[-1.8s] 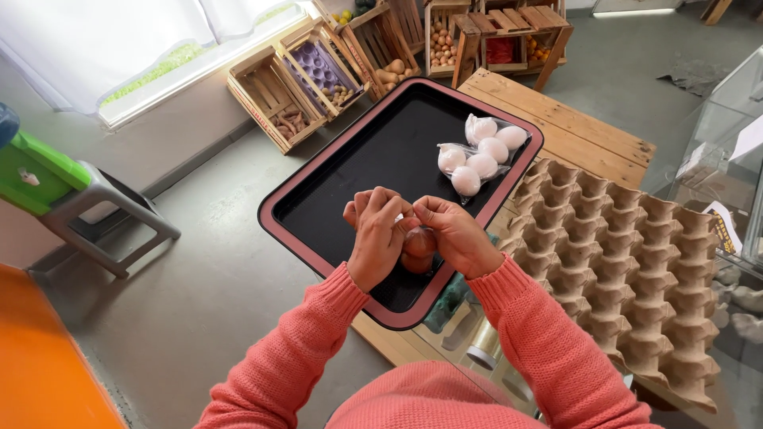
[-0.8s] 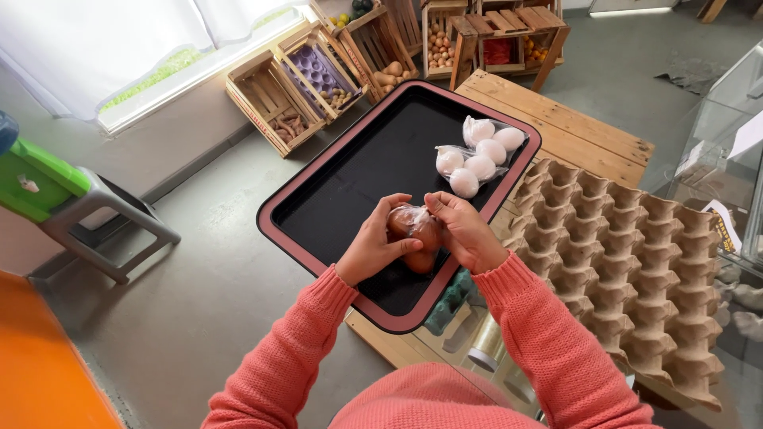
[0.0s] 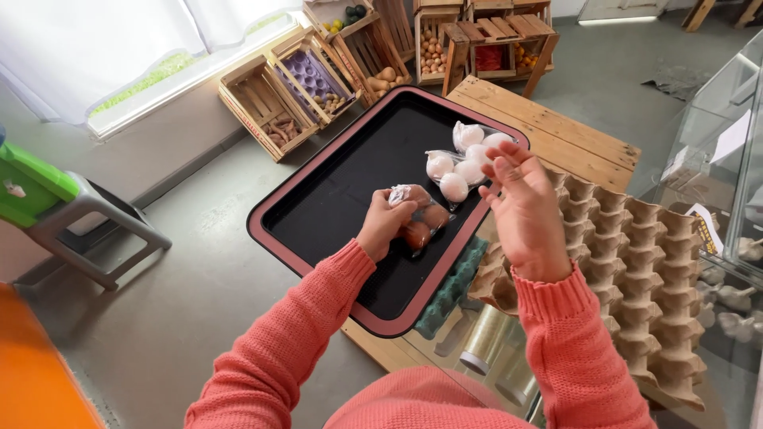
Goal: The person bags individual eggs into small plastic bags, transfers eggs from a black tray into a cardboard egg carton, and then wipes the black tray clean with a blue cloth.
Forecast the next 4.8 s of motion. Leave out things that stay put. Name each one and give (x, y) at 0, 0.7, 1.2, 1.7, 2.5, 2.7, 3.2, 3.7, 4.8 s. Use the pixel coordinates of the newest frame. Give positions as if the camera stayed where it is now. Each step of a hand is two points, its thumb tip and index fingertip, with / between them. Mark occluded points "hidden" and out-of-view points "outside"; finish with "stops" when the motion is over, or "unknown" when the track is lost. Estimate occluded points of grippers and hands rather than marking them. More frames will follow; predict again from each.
clear plastic bag for brown eggs: (417, 216) (420, 214) (411, 213) (411, 213) (418, 214) (420, 216) (409, 236) (405, 245) (400, 249)
left hand: (414, 205)/(393, 195) (418, 212)/(392, 195) (383, 279)/(359, 228) (379, 281)/(356, 249) (400, 193)/(400, 196) (411, 198)/(410, 198) (407, 223)/(404, 223) (408, 233)/(405, 236) (417, 233)/(421, 225)
right hand: (500, 156)/(505, 143) (551, 161)/(556, 146) (426, 281)/(429, 243) (419, 292)/(429, 258) (418, 294)/(430, 263) (419, 294)/(430, 258) (421, 228)/(419, 223) (417, 237)/(416, 230) (424, 227)/(419, 233)

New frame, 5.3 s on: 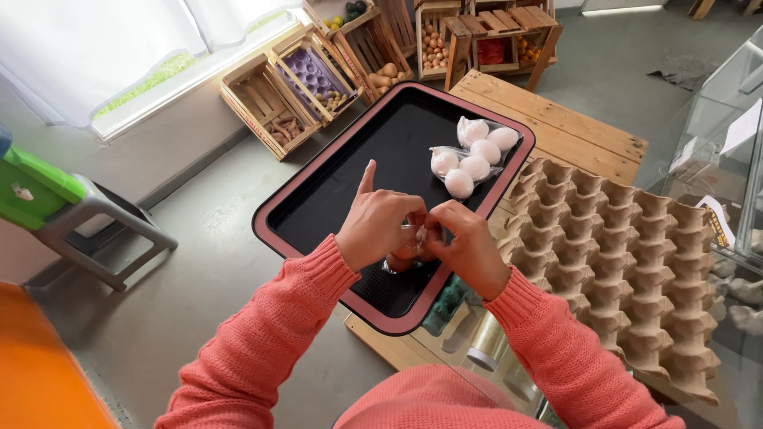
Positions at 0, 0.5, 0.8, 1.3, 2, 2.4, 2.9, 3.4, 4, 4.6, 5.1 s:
clear plastic bag for brown eggs: (408, 248) (408, 248) (407, 250) (408, 255) (413, 245) (416, 242) (415, 230) (421, 227) (416, 238) (423, 229) (419, 227)
brown egg: hidden hidden hidden hidden hidden hidden hidden (427, 215) (431, 211) (569, 143) (561, 168)
left hand: (409, 228)/(420, 222) (422, 235)/(420, 224) (427, 233)/(426, 225) (425, 236)/(424, 231) (420, 231)/(408, 209) (415, 228)/(400, 210) (429, 230)/(416, 205) (439, 236)/(421, 226) (422, 232)/(420, 240) (417, 224)/(422, 239) (414, 219)/(426, 233)
right hand: (436, 225)/(427, 228) (432, 226)/(426, 228) (430, 227)/(425, 225) (432, 234)/(425, 231) (430, 227)/(429, 224) (425, 226)/(433, 213) (432, 218)/(446, 205) (424, 231)/(440, 205) (419, 228)/(424, 190) (541, 159)/(572, 130) (552, 181)/(560, 158)

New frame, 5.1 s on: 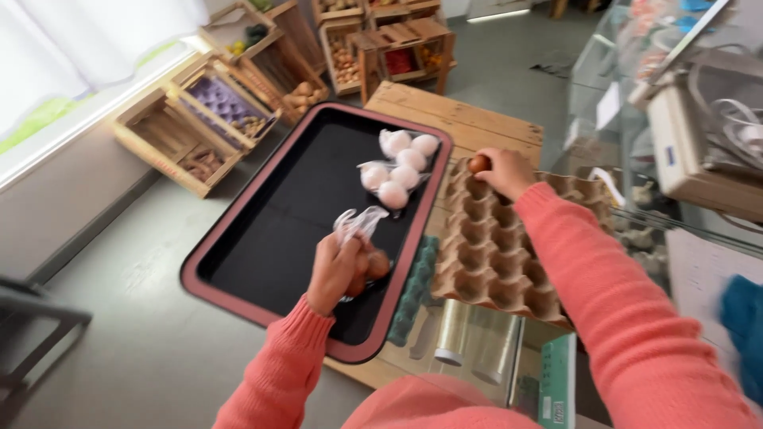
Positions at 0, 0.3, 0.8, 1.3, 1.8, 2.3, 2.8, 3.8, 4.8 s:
clear plastic bag for brown eggs: (362, 248) (357, 242) (358, 235) (362, 250) (370, 243) (359, 244) (358, 241) (338, 236) (360, 253)
brown egg: hidden hidden (353, 236) (360, 233) (390, 220) (525, 153) (509, 170) stops
left hand: (356, 241)/(371, 252) (352, 234)/(369, 236) (376, 241)/(353, 223) (362, 249)/(366, 228) (355, 245)/(366, 242) (354, 231)/(359, 238) (350, 225)/(356, 236) (354, 225)/(339, 216) (350, 243)/(358, 259)
right hand: (474, 178)/(476, 155) (385, 256)/(392, 237) (365, 249)/(384, 234) (357, 248)/(361, 208) (378, 215)/(383, 198) (504, 161)/(513, 142) (499, 181)/(502, 162) (349, 254)/(348, 254) (356, 247)/(353, 210)

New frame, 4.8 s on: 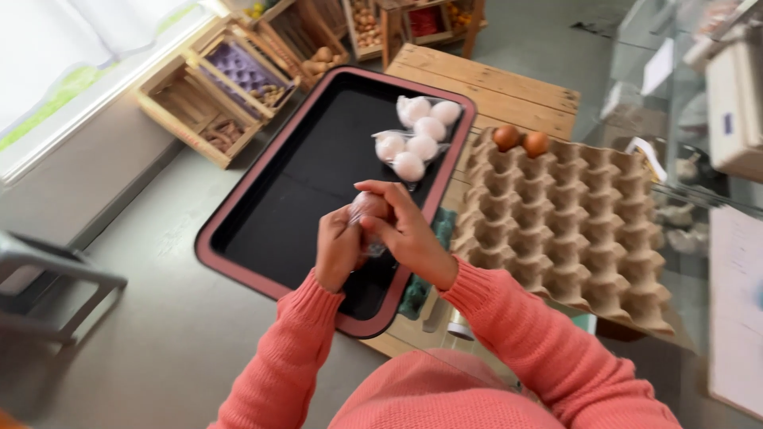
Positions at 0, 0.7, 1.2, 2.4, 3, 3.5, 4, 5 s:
clear plastic bag for brown eggs: (368, 226) (369, 229) (370, 225) (369, 207) (390, 250) (374, 232) (366, 227) (577, 246)
brown egg: (371, 206) (557, 124) (570, 149) (569, 155) stops
brown egg: hidden (361, 259) (364, 258) (369, 223) (396, 224) (476, 172) (601, 153) (605, 165)
left hand: (359, 216)/(367, 232) (362, 223)/(342, 242) (363, 225)/(368, 236) (393, 225)/(364, 193) (388, 247)/(405, 249) (366, 232)/(375, 238) (359, 209)/(366, 212) (537, 258)/(491, 211)
right hand: (363, 220)/(360, 182) (539, 135)/(543, 115) (560, 163)/(563, 139) (371, 253)/(386, 261) (379, 242)/(378, 200) (471, 170)/(466, 143) (590, 172)/(602, 142) (640, 219)/(619, 228)

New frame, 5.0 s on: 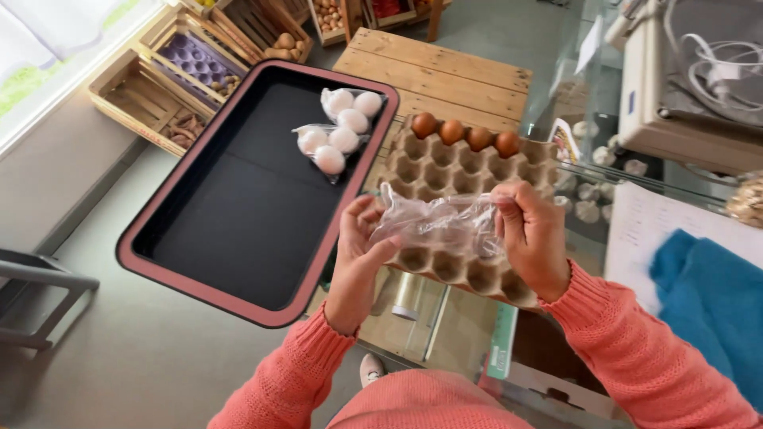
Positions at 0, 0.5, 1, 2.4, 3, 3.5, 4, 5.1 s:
clear plastic bag for brown eggs: (439, 224) (562, 232) (613, 284) (587, 258) stops
clear plastic bag of white eggs: (328, 147) (328, 147) (328, 147) (328, 147) (330, 147) (303, 163) (253, 228) (256, 257)
left hand: (405, 238)/(372, 196) (489, 182)/(496, 185) (654, 212)/(634, 216) (280, 134)/(291, 132) (306, 132)/(302, 142) (288, 137)/(288, 146) (248, 216)/(237, 212) (262, 234)/(257, 230)
right hand: (499, 196)/(488, 205) (680, 269)/(695, 256) (658, 363)/(672, 305) (512, 345)/(511, 279) (424, 308)/(417, 257) (375, 310)/(366, 261) (266, 229)/(263, 223) (272, 231)/(268, 232)

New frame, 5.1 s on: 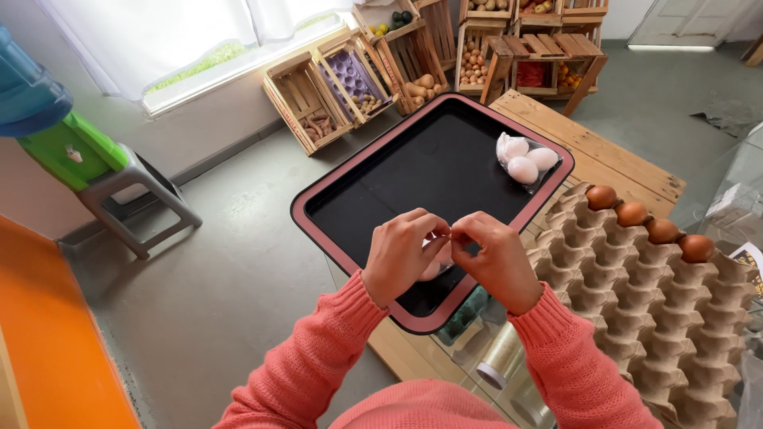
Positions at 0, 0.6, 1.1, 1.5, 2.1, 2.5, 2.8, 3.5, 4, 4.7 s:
clear plastic bag of white eggs: (434, 257) (433, 255) (440, 248) (445, 246) (442, 239) (436, 235) (457, 246) (468, 252) (448, 227) (445, 221)
white egg: hidden hidden hidden hidden hidden (440, 235) (469, 218) (525, 216) outside (742, 264)
left hand: (444, 240)/(443, 234) (439, 238)/(441, 231) (443, 235)/(431, 230) (443, 237)/(447, 227) (448, 246)/(437, 216) (449, 248)/(436, 248) (454, 254)/(438, 262) (476, 243)/(497, 242) (447, 221)/(457, 240) (444, 214)/(464, 221)
right hand: (451, 240)/(449, 240) (454, 241)/(454, 238) (459, 234)/(460, 232) (454, 238)/(465, 233) (474, 215)/(471, 217) (438, 256)/(428, 230) (453, 231)/(457, 197) (511, 196)/(504, 191) (747, 237)/(757, 229) (486, 266)/(487, 235)

